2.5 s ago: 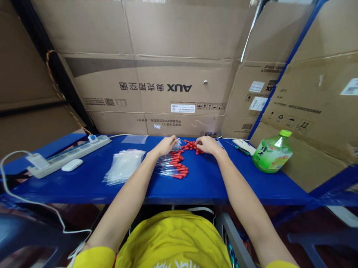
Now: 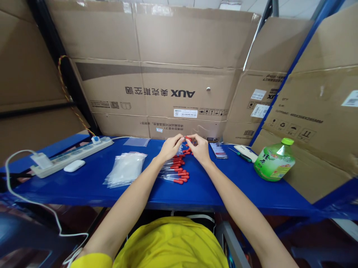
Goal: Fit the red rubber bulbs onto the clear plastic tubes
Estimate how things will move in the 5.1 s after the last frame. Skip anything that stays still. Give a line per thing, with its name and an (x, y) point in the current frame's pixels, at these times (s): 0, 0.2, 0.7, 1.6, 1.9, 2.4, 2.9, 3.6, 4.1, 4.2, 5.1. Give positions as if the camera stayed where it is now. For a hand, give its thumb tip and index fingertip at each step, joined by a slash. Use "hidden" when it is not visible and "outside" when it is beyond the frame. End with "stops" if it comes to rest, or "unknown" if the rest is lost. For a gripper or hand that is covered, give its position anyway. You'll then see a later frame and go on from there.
left hand: (184, 138)/(185, 143) (185, 139)/(186, 143) (185, 141)/(187, 142) (184, 140)/(186, 141) (184, 139)/(186, 141) (185, 141)/(187, 141) (185, 141)/(187, 142) (185, 142)/(188, 142) (186, 141)/(187, 143) (186, 142)/(186, 144) (173, 157)/(172, 157)
right hand: (187, 140)/(186, 139) (188, 139)/(187, 139) (188, 140)/(187, 140) (188, 140)/(188, 139) (189, 139)/(189, 138) (188, 140)/(189, 140) (188, 140)/(189, 141) (187, 142)/(187, 141) (187, 141)/(187, 142) (187, 141)/(186, 143) (185, 153)/(183, 155)

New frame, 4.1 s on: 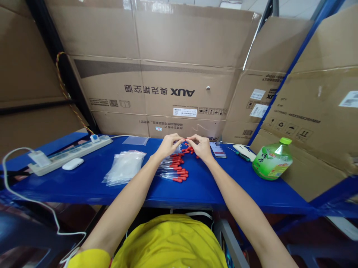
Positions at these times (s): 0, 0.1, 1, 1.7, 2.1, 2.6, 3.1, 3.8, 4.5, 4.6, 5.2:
clear plastic tube: hidden hidden hidden hidden hidden (176, 145) (177, 143) (178, 143) (179, 138) stops
red rubber bulb: hidden hidden hidden hidden hidden hidden hidden (206, 150) (192, 139) (186, 139) (187, 139)
left hand: (185, 140)/(186, 142) (185, 140)/(185, 143) (172, 156)/(172, 156) (174, 152)/(178, 153) (174, 152)/(178, 153) (180, 149)/(178, 149) (180, 142)/(180, 145) (181, 142)/(181, 147) (180, 136)/(180, 144) (181, 136)/(181, 144) (184, 139)/(185, 143)
right hand: (186, 140)/(186, 141) (186, 140)/(186, 142) (184, 152)/(182, 154) (184, 153)/(183, 154) (183, 154)/(181, 154) (182, 148)/(181, 148) (199, 144)/(200, 145) (209, 154)/(204, 151) (191, 140)/(189, 139) (187, 141)/(185, 140) (187, 140)/(185, 140)

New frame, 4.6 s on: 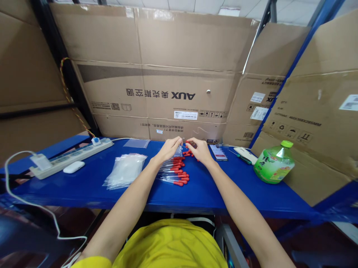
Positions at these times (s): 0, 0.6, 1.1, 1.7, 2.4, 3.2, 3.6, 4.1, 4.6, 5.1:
left hand: (182, 139)/(182, 147) (185, 142)/(186, 146) (185, 144)/(187, 145) (185, 143)/(187, 144) (185, 142)/(187, 144) (166, 127)/(177, 131) (165, 127)/(169, 140) (165, 129)/(167, 140) stops

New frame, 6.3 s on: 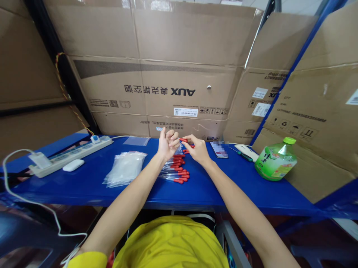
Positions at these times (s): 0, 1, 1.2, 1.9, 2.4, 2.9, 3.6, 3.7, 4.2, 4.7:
clear plastic tube: (174, 138) (175, 139) (175, 139) (175, 139) (174, 139) (175, 140) (175, 143) (174, 146) hidden hidden
left hand: (166, 127)/(168, 138) (173, 131)/(170, 139) (173, 131)/(170, 140) (170, 129)/(171, 137) (173, 131)/(169, 140) (174, 132)/(170, 140) (164, 132)/(167, 135) (162, 133)/(165, 136) (173, 152)/(176, 153) (174, 154)/(176, 154)
right hand: (182, 143)/(182, 141) (184, 142)/(183, 142) (184, 143)/(183, 143) (183, 143)/(183, 140) (183, 143)/(184, 142) (183, 144)/(182, 143) (183, 144)/(182, 145) (181, 147)/(181, 148) (182, 149)/(182, 153) (194, 144)/(192, 145)

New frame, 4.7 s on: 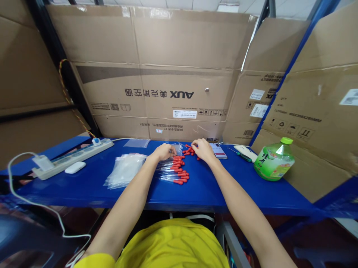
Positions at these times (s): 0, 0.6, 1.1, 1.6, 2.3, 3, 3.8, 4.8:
clear plastic tube: hidden hidden hidden (174, 150) (180, 142) (181, 143) (182, 141) (172, 139)
red rubber bulb: hidden hidden hidden (199, 153) (187, 142) (186, 143) (188, 141) (181, 141)
left hand: (174, 156)/(176, 156) (173, 155)/(177, 154) (173, 156)/(176, 156) (174, 154)/(176, 153) (184, 141)/(184, 146) (185, 143)/(186, 145) (184, 141)/(186, 143) (163, 128)/(166, 138)
right hand: (193, 145)/(191, 147) (199, 143)/(198, 145) (199, 145)/(199, 147) (199, 155)/(199, 154) (186, 144)/(186, 143) (185, 144)/(185, 144) (187, 142)/(187, 142) (183, 142)/(182, 143)

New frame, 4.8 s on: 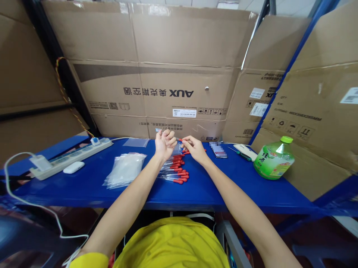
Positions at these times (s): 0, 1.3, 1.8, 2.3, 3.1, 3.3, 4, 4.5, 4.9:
clear plastic tube: (171, 138) (172, 139) (172, 139) (172, 139) (171, 153) (169, 155) hidden hidden hidden
red rubber bulb: (181, 140) (182, 141) (182, 140) (181, 140) (179, 152) (177, 154) hidden hidden hidden
left hand: (163, 127)/(165, 137) (165, 129)/(167, 138) (166, 129)/(168, 138) (165, 130)/(168, 138) (170, 140)/(170, 142) (173, 151)/(175, 152) (172, 155)/(175, 155) stops
right hand: (182, 141)/(182, 142) (181, 142)/(183, 145) (181, 144)/(182, 145) (182, 142)/(182, 144) (178, 151)/(178, 152) (176, 153)/(176, 155) (199, 141)/(199, 143) (200, 155)/(197, 155) (198, 155)/(197, 154)

